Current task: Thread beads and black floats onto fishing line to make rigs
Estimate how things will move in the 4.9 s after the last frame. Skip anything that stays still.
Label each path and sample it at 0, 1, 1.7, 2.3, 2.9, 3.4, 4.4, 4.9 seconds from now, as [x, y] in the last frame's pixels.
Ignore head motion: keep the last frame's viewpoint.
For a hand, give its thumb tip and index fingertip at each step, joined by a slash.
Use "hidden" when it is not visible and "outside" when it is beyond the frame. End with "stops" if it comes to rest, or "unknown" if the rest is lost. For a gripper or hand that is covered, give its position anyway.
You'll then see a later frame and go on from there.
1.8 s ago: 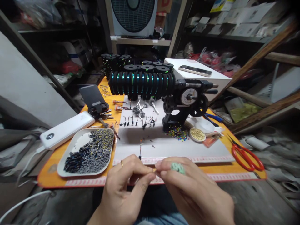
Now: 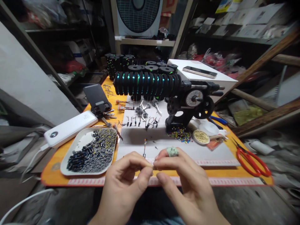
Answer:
fishing line rig with black float: [144, 155] [142, 153] [144, 156] [142, 156] [144, 156] [145, 157] [142, 153] [155, 150]
left hand: [170, 166]/[173, 173] [169, 168]/[174, 174] [169, 171]/[173, 175] [170, 173]/[176, 176] [167, 174]/[173, 178] [167, 177]/[172, 181] [169, 172]/[173, 177] [173, 168]/[178, 170]
right hand: [181, 169]/[176, 167] [179, 169]/[175, 175] [178, 170]/[173, 172] [181, 171]/[180, 177] [181, 173]/[179, 181] [182, 173]/[180, 181] [183, 176]/[173, 170] [185, 171]/[180, 172]

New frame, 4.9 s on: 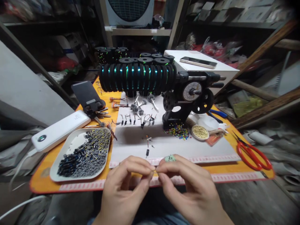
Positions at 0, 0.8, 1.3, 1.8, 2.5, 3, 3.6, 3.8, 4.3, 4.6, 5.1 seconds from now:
fishing line rig with black float: [148, 152] [157, 139] [163, 141] [163, 143] [164, 148] [168, 144] [161, 153] [161, 158] [159, 156] [159, 166] [151, 151]
left hand: [168, 170]/[172, 175] [166, 158]/[171, 162] [166, 161]/[169, 163] [165, 160]/[169, 162] [165, 159]/[169, 163] [165, 160]/[170, 162] [175, 188]/[184, 192] [190, 181]/[196, 177] [183, 168]/[196, 169] [192, 177]/[197, 195] [184, 156]/[188, 166]
right hand: [181, 173]/[176, 175] [186, 159]/[181, 159] [186, 161]/[182, 159] [195, 160]/[192, 158] [196, 160]/[193, 159] [195, 161]/[192, 159] [199, 176]/[200, 182] [198, 193]/[198, 201] [196, 207]/[195, 213] [192, 211]/[196, 217] [184, 214]/outside

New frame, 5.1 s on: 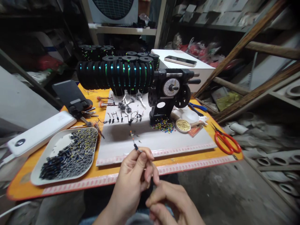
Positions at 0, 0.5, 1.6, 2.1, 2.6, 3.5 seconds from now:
fishing line rig with black float: [136, 147] [130, 152] [138, 159] [135, 155] [138, 158] [139, 155]
left hand: [166, 148]/[170, 157] [162, 153]/[171, 158] [167, 161]/[178, 172] [163, 159]/[171, 168] [168, 167]/[176, 175] [149, 169]/[158, 155]
right hand: [167, 200]/[168, 213] [243, 140]/[240, 135] unknown

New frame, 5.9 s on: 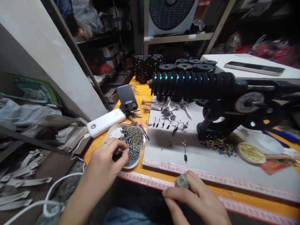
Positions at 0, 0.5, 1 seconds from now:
left hand: [145, 148]/[146, 152] [194, 187]/[192, 186] [188, 188]/[189, 190]

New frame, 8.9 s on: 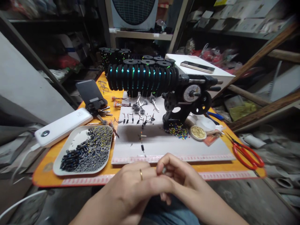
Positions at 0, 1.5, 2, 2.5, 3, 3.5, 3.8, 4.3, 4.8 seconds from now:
fishing line rig with black float: [142, 148] [141, 152] [140, 153] [133, 145] [141, 149] [140, 150] [139, 148] [138, 151] [144, 154]
left hand: [171, 189]/[200, 194] [172, 170]/[182, 176] [166, 169]/[171, 177] [161, 160]/[166, 164] [168, 162]/[176, 165] [166, 159]/[168, 166] [167, 161]/[168, 171] [168, 168]/[175, 170] [167, 158]/[165, 168]
right hand: [176, 173]/[179, 176] [187, 169]/[193, 162] [184, 171]/[174, 170] [189, 170]/[184, 174] [182, 171]/[175, 177] [177, 163]/[171, 164] [176, 171]/[171, 179] [176, 165]/[176, 172] [173, 163]/[166, 164]

